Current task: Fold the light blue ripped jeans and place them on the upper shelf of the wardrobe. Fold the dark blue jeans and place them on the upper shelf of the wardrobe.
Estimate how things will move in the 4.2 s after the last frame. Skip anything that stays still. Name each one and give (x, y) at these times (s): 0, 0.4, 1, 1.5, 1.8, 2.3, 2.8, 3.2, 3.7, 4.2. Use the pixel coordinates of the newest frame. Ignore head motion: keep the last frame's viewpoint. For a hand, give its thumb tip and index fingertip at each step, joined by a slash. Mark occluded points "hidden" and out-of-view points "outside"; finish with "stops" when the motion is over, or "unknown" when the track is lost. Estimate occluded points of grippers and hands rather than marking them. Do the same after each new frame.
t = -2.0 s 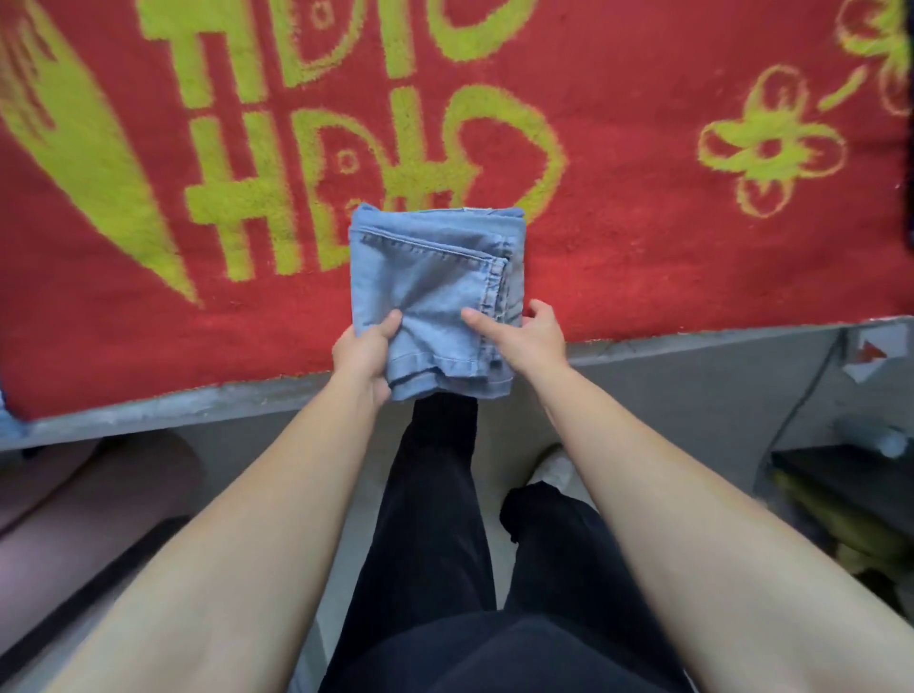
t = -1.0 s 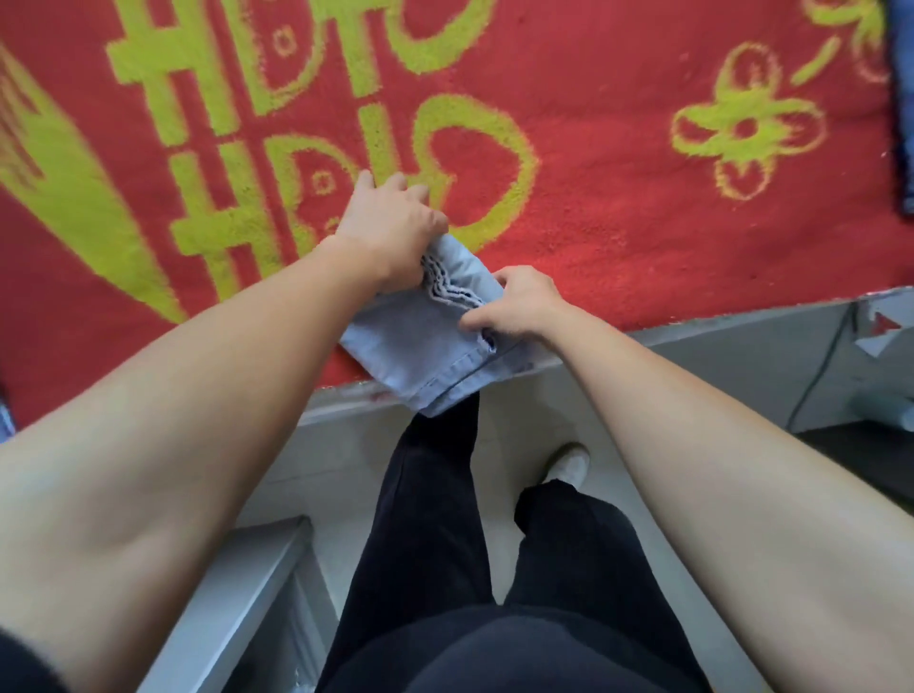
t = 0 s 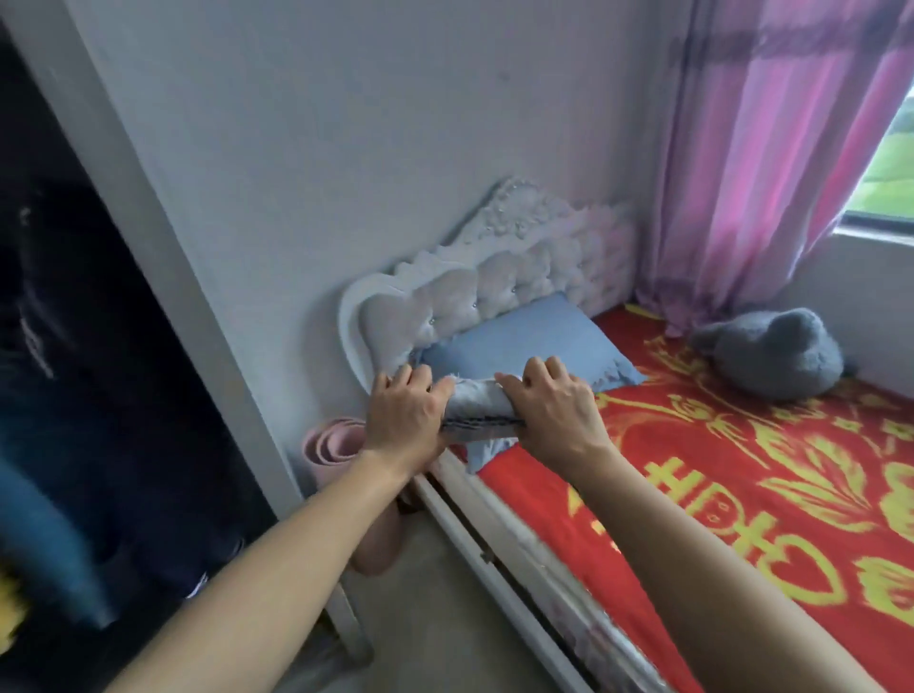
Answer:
light blue ripped jeans: (478, 407) (23, 269) outside outside outside outside outside outside hidden hidden
left hand: (448, 428)/(447, 384) (37, 316)/(10, 252) outside outside outside outside outside outside (188, 201)/(186, 118) (906, 377)/(913, 282)
right hand: (518, 413)/(503, 378) (138, 267)/(113, 232) outside outside outside outside outside outside (386, 251)/(412, 127) outside

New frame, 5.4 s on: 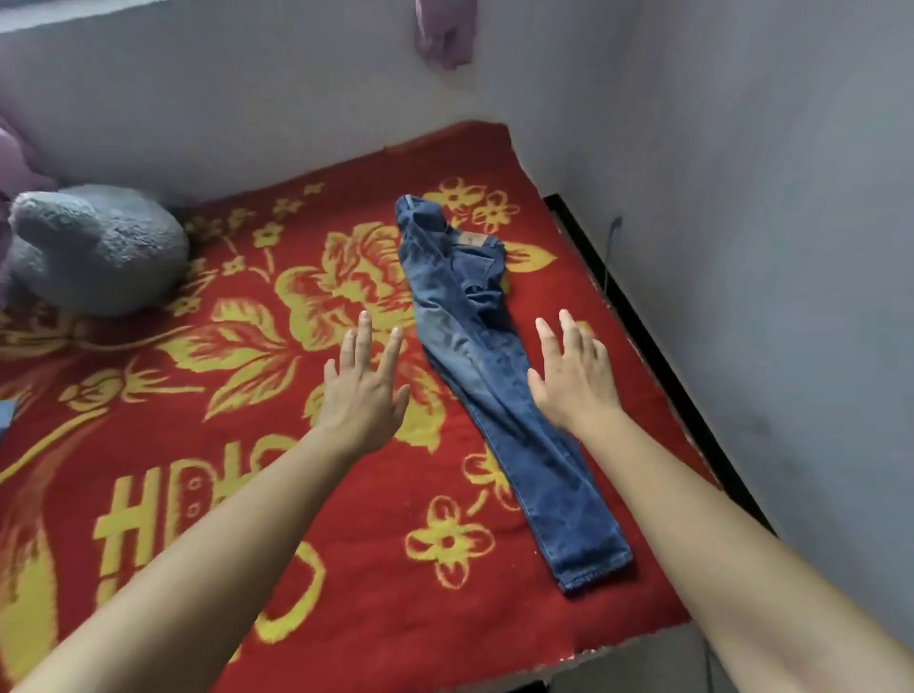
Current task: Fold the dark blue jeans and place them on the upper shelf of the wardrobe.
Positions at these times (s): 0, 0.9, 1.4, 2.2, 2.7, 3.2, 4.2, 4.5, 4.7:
dark blue jeans: (500, 386) (500, 386) (470, 433) (403, 548) (367, 560) (312, 562) (55, 370) outside outside
left hand: (409, 383)/(392, 326) (440, 429)/(428, 405) (428, 421)/(411, 395) (369, 571)/(380, 546) (330, 508)/(331, 496) (286, 509)/(294, 499) outside (200, 544)/(212, 520) (259, 619)/(254, 581)
right hand: (531, 371)/(546, 320) (466, 394)/(476, 363) (479, 463)/(472, 425) (454, 499)/(462, 474) (426, 460)/(445, 427) (412, 442)/(429, 435) (391, 103)/(371, 67) (483, 453)/(477, 432) (519, 523)/(507, 497)

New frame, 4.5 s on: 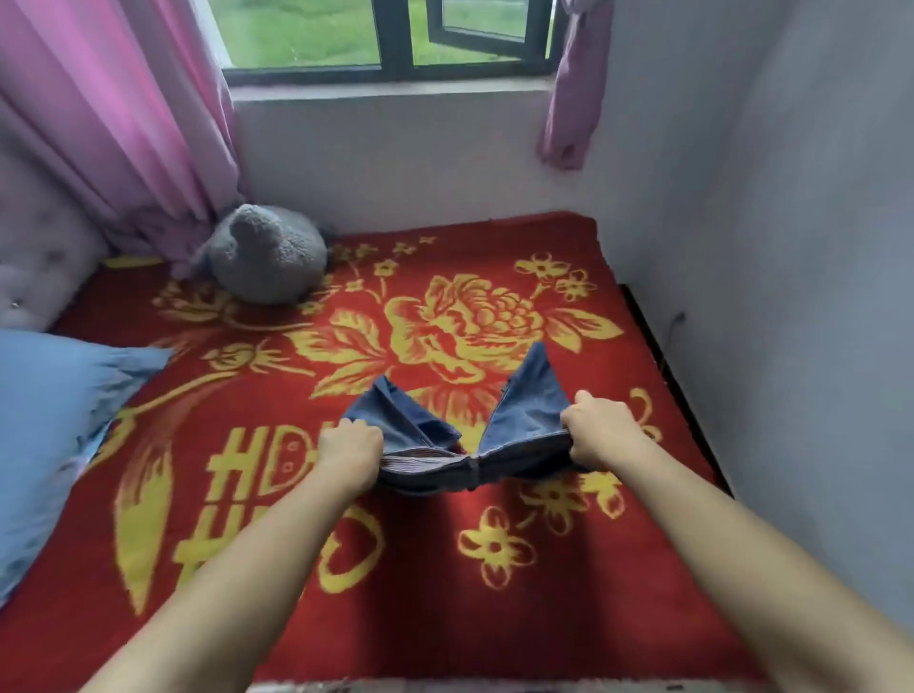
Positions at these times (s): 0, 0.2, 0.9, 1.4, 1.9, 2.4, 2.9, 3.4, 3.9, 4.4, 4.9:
dark blue jeans: (478, 446) (482, 480) (475, 527) (464, 339) outside (495, 348) (487, 476) (478, 522) (477, 565) (480, 594) (483, 582)
left hand: (362, 453)/(367, 443) (378, 528)/(377, 501) (393, 608)/(384, 604) (370, 271)/(385, 275) outside (398, 344)/(405, 342) (398, 595)/(412, 589) (416, 669)/(411, 652) (436, 641)/(446, 620) (439, 675)/(448, 659) (525, 652)/(516, 647)
right hand: (576, 438)/(571, 424) (590, 504)/(581, 485) (593, 594)/(591, 595) (574, 256)/(556, 251) outside (612, 341)/(597, 328) (601, 598)/(586, 582) (548, 678)/(563, 651) (542, 657)/(535, 640) outside/(553, 679) (577, 595)/(581, 585)

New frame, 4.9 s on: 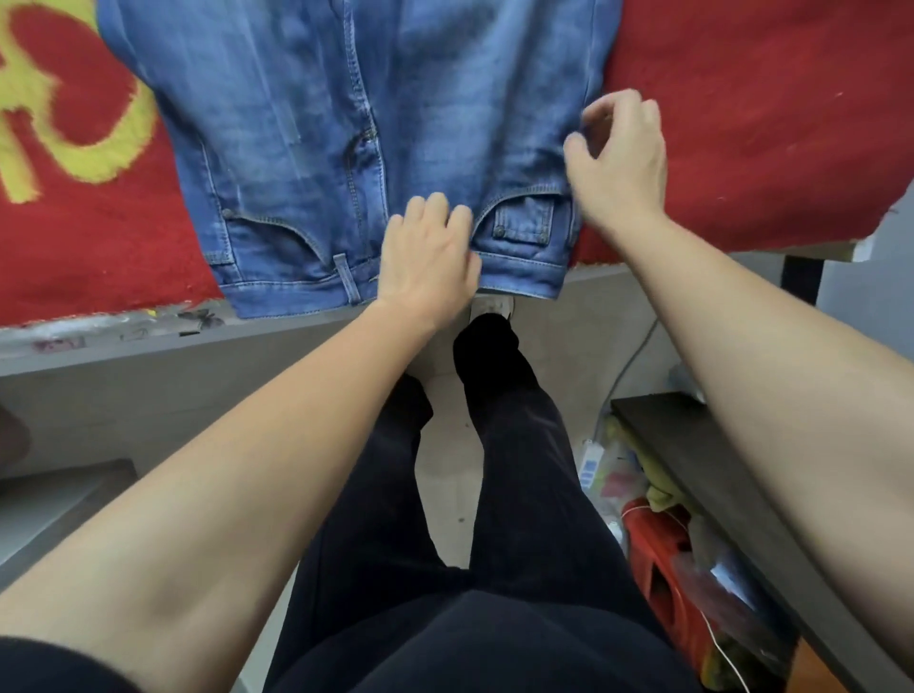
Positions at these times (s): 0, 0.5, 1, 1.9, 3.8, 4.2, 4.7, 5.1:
dark blue jeans: (393, 136) (379, 110) (373, 77) (447, 88) (368, 22) (375, 7) stops
left hand: (466, 246)/(452, 238) (549, 249)/(539, 247) (212, 245)/(208, 253) (177, 290)/(169, 271) outside outside outside outside
right hand: (579, 139)/(588, 121) (579, 15)/(573, 13) outside (119, 69)/(164, 7) outside outside outside outside

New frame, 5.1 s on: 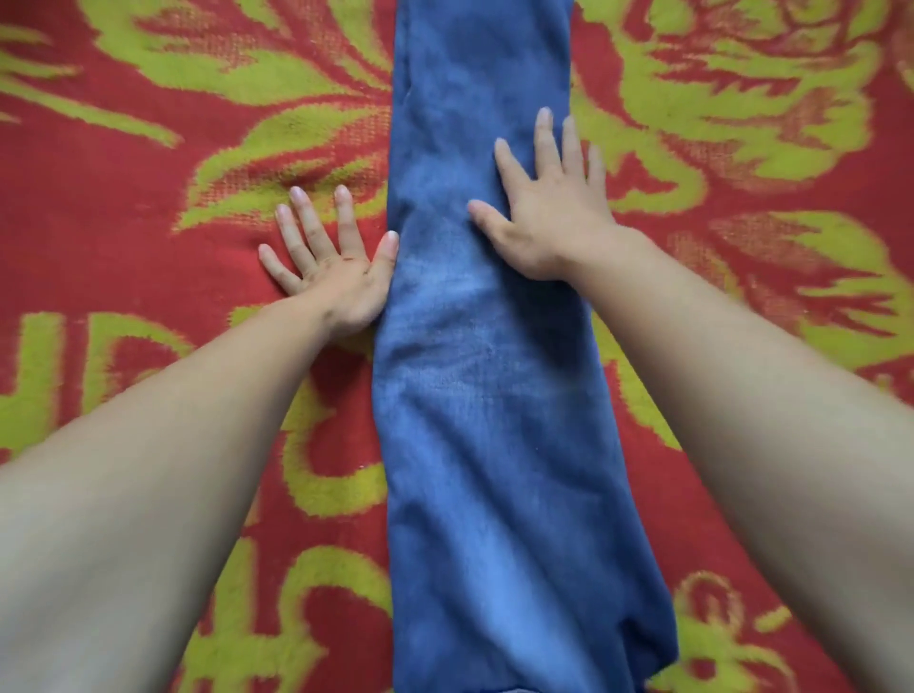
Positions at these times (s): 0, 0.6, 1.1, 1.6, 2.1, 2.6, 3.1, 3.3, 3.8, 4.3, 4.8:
dark blue jeans: (493, 357) (493, 357) (507, 387) (485, 404) (484, 415) (491, 458) (491, 462) (491, 453) (478, 441) (479, 470) (491, 483)
left hand: (392, 235)/(340, 188) (419, 687)/(393, 623) outside outside outside outside outside outside outside outside (392, 666)/(368, 647)
right hand: (479, 199)/(509, 136) (551, 634)/(637, 565) outside outside outside outside outside outside outside outside (611, 654)/(630, 618)

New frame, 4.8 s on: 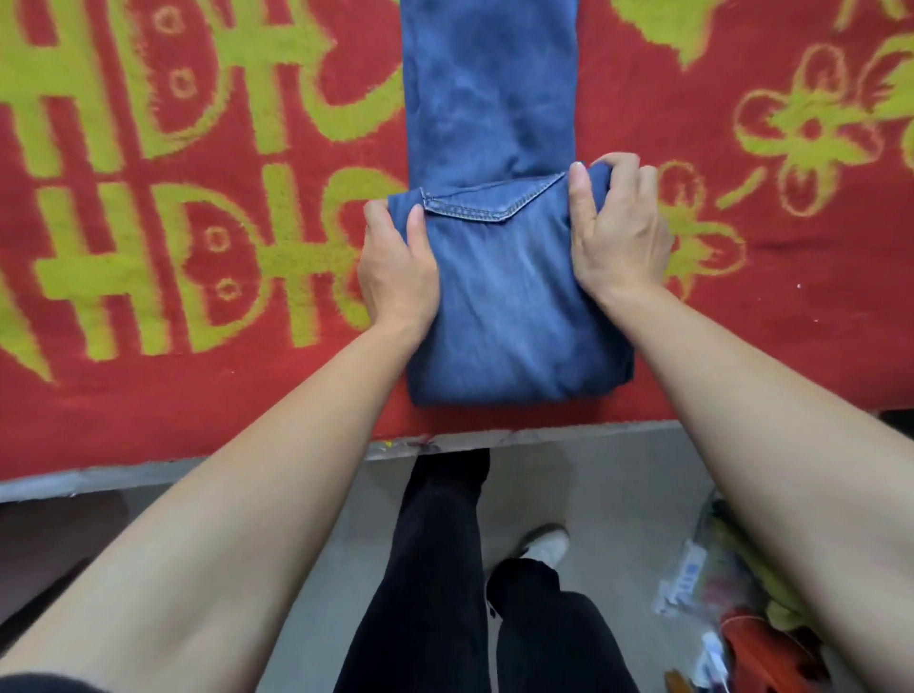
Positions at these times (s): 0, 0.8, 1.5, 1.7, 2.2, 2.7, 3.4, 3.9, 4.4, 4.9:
dark blue jeans: (503, 264) (496, 242) (503, 266) (507, 264) (522, 378) (507, 292) (508, 330) (482, 443) hidden hidden
left hand: (411, 210)/(393, 218) (427, 248)/(393, 208) (445, 387)/(472, 330) (451, 383)/(468, 328) (397, 401)/(443, 384) (431, 210)/(428, 166) (460, 290)/(450, 258) (379, 459)/(386, 431) unknown
right hand: (582, 168)/(603, 173) (544, 268)/(565, 206) (583, 372)/(548, 301) (588, 385)/(557, 310) (641, 382)/(626, 362) (541, 235)/(547, 127) (551, 293)/(554, 236) (562, 389)/(521, 354) unknown

